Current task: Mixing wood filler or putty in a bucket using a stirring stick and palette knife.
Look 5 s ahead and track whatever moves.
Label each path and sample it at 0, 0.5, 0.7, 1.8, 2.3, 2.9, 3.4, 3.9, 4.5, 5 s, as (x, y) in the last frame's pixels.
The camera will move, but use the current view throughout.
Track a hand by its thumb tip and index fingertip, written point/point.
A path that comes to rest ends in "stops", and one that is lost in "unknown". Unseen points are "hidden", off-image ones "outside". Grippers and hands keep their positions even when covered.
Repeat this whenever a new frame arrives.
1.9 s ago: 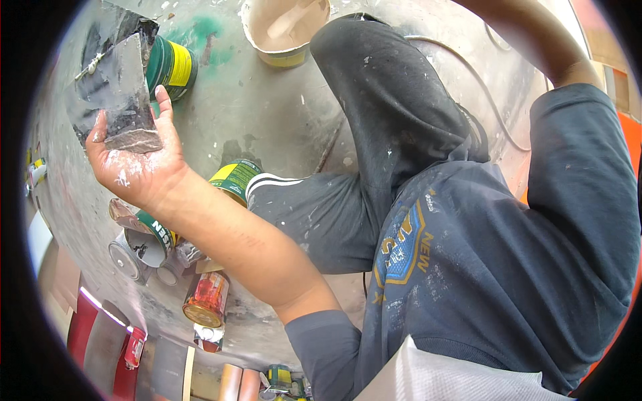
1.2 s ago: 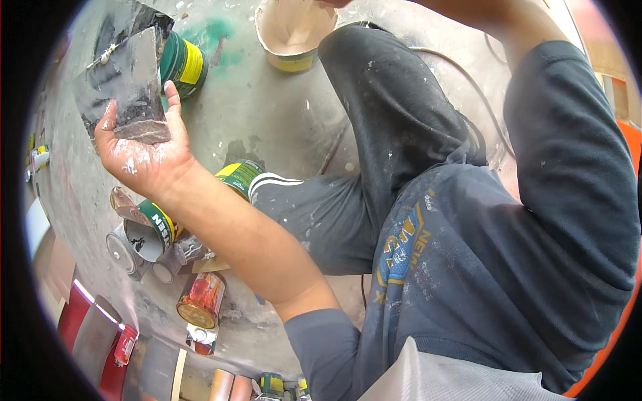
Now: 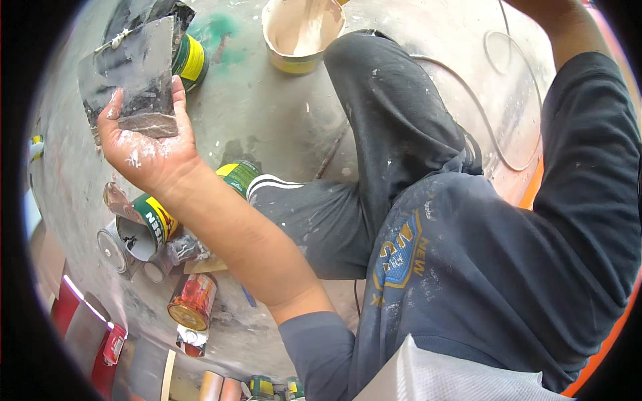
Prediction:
wide metal scraper with wooden grip: (130, 79) (126, 88) (127, 82) (126, 82) (127, 76) (144, 58) (148, 56) (138, 76) (142, 61) (144, 61)
wooden stirring stick: (313, 20) (290, 22) (314, 22) (318, 19) (324, 19) (331, 20) (303, 7) (327, 14) (326, 4) (299, 7)
left hand: (117, 89)/(119, 81) (113, 98)/(116, 91) (111, 92)/(117, 82) (110, 89)/(115, 78) (113, 88)/(117, 81) (132, 63)/(130, 58) (134, 62)/(133, 56) (126, 81)/(124, 73) (129, 61)/(127, 55) (127, 66)/(127, 60)
right hand: outside outside outside outside outside (369, 9)/(380, 1) outside outside outside outside

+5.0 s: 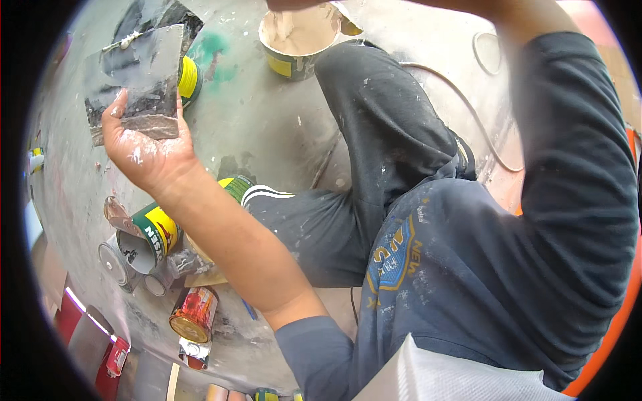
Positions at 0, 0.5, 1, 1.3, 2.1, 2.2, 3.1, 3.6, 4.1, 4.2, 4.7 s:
wide metal scraper with wooden grip: (135, 83) (137, 84) (140, 97) (145, 89) (147, 82) (144, 88) (156, 84) (151, 70) (77, 129) (90, 134) (147, 145)
smaller metal scraper blade: (159, 16) (159, 16) (159, 16) (159, 16) (159, 16) (159, 16) (159, 16) (175, 2) (189, 9) (181, 64) (174, 94)
wooden stirring stick: (284, 22) (319, 16) (294, 17) (318, 18) (293, 14) (284, 18) outside stops
left hand: (119, 89)/(119, 82) (121, 89)/(121, 81) (130, 97)/(128, 92) (135, 89)/(131, 85) (134, 83)/(132, 77) (130, 89)/(127, 83) (143, 93)/(140, 81) (155, 79)/(158, 64) (74, 143)/(82, 123) (94, 138)/(86, 128) (152, 148)/(132, 132)
right hand: outside outside outside outside outside outside outside outside/(191, 11) outside (198, 32)/(189, 42) (182, 70)/(175, 74)

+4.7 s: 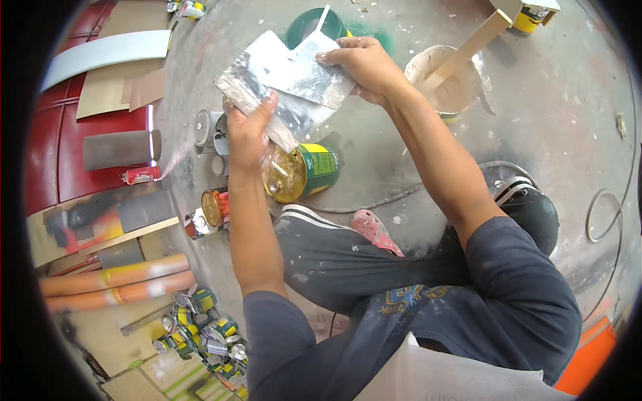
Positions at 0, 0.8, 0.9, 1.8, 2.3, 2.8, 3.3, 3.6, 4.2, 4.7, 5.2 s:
wide metal scraper with wooden grip: (271, 92) (251, 73) (258, 62) (247, 102) (260, 107) (290, 108) (259, 91) (252, 92) (271, 94) (272, 98) (266, 99)
smaller metal scraper blade: (312, 70) (239, 140) (240, 127) (297, 62) (313, 97) (342, 134) (319, 94) (312, 117) (337, 87) (324, 79) (315, 80)
left hand: (271, 97)/(267, 78) (242, 105)/(270, 96) (250, 100)/(277, 90) (259, 107)/(246, 89) (272, 116)/(259, 97) (296, 122)/(291, 106) (250, 95)/(268, 82) (249, 93)/(260, 78) (270, 94)/(272, 79) (273, 101)/(275, 86) (275, 103)/(274, 89)
right hand: (322, 60)/(320, 57) (256, 125)/(248, 123) (259, 113)/(251, 112) (291, 89)/(296, 57) (307, 109)/(310, 97) (327, 123)/(333, 120) (312, 98)/(328, 70) (310, 122)/(295, 97) (352, 51)/(318, 70) (338, 60)/(308, 67) (310, 94)/(317, 74)

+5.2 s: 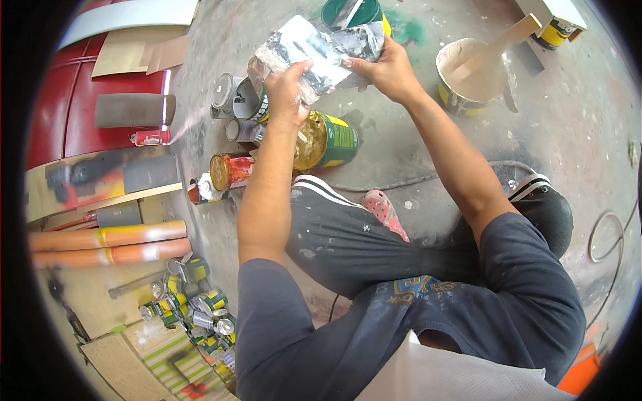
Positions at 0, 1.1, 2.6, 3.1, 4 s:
wide metal scraper with wooden grip: (301, 58) (322, 85) (299, 74) (306, 88) (303, 81)
smaller metal scraper blade: (355, 45) (369, 42) (347, 102) (337, 118) (335, 131)
left hand: (310, 63)/(310, 51) (309, 75)/(315, 67) (279, 50)/(306, 41) (292, 58)/(316, 47) (281, 54)/(298, 34)
right hand: (347, 58)/(355, 43) (373, 46)/(368, 49) (336, 79)/(342, 70) (328, 99)/(324, 86) (321, 113)/(316, 97)

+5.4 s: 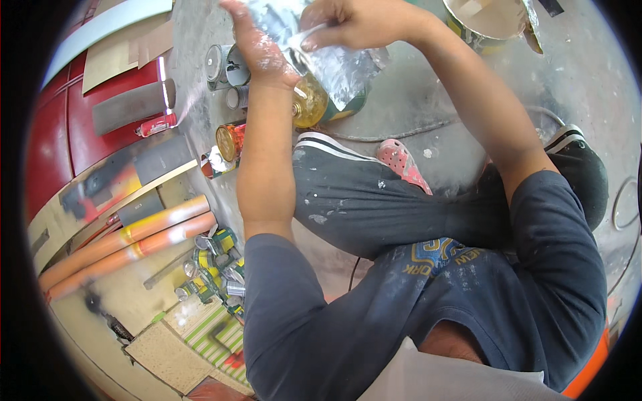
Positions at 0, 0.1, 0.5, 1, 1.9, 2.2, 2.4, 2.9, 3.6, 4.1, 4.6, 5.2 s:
wide metal scraper with wooden grip: (273, 25) (261, 28) (262, 17) (276, 24) (315, 26) (302, 26) (321, 29) (291, 17) (302, 27) (307, 39) (293, 33) (303, 27)
smaller metal scraper blade: (341, 68) (345, 53) outside (327, 1) (371, 64) (372, 40) (352, 41) (369, 13) (358, 41) (345, 50) (342, 59) (368, 28)
left hand: (217, 9)/outside (197, 22)/outside (250, 13)/(251, 3) (275, 14)/(255, 6) (311, 18)/(296, 6) (290, 19)/(281, 13) (313, 21)/(306, 11) (275, 26)/(271, 20) (285, 17)/outside (303, 20)/outside (272, 13)/outside (266, 12)/outside
right hand: (316, 40)/(315, 31) (322, 20)/(327, 15) outside (318, 6)/outside (347, 35)/(361, 36) (378, 49)/(374, 41) (362, 31)/(356, 27) outside (332, 15)/(337, 9) (327, 23)/(331, 17) (324, 34)/(327, 29) outside

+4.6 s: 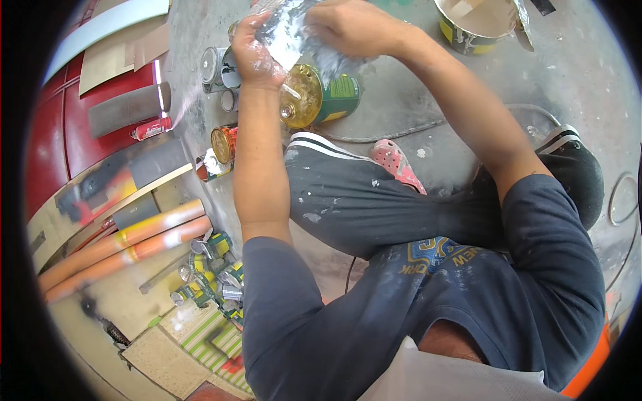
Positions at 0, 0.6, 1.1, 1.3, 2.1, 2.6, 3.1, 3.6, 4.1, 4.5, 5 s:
wide metal scraper with wooden grip: (286, 33) (295, 26) (293, 36) (285, 39) (276, 41) (296, 32) (291, 44) (282, 30) (273, 29) (255, 32) (258, 16)
smaller metal scraper blade: (334, 58) (359, 28) (343, 30) (325, 47) (318, 81) (350, 33) (328, 63) (323, 83) (349, 33) (304, 45) (321, 54)
left hand: (266, 13)/outside (260, 12)/outside (268, 11)/outside (266, 15)/outside (253, 18)/outside (264, 7)/outside (268, 10)/outside (254, 9)/outside (224, 14)/outside (253, 16)/(262, 7) (220, 10)/outside
right hand: (316, 34)/(320, 29) outside (335, 4)/(340, 0) (311, 21)/(314, 16) (297, 52)/(296, 47) outside (309, 26)/(307, 23) (293, 49)/(289, 42) outside (291, 10)/(289, 2) (296, 20)/(294, 12)

